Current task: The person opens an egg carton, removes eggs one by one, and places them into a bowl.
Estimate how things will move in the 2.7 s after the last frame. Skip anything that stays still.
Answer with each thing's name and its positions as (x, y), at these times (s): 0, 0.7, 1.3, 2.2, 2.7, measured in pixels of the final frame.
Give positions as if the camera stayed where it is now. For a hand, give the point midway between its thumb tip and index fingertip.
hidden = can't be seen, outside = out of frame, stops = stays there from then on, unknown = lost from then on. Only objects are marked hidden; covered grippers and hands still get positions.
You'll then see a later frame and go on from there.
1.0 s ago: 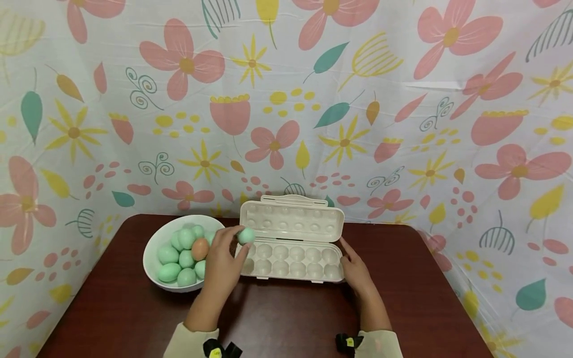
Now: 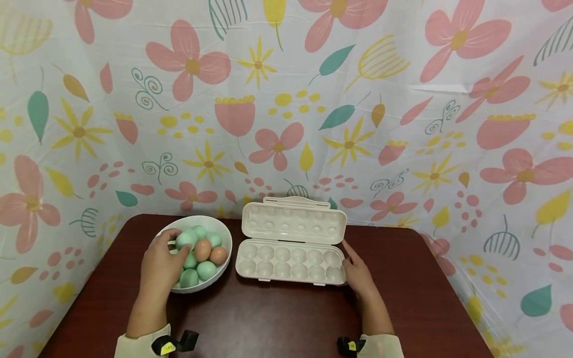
mint green egg: (184, 242) (183, 254) stops
left hand: (194, 238) (193, 250) stops

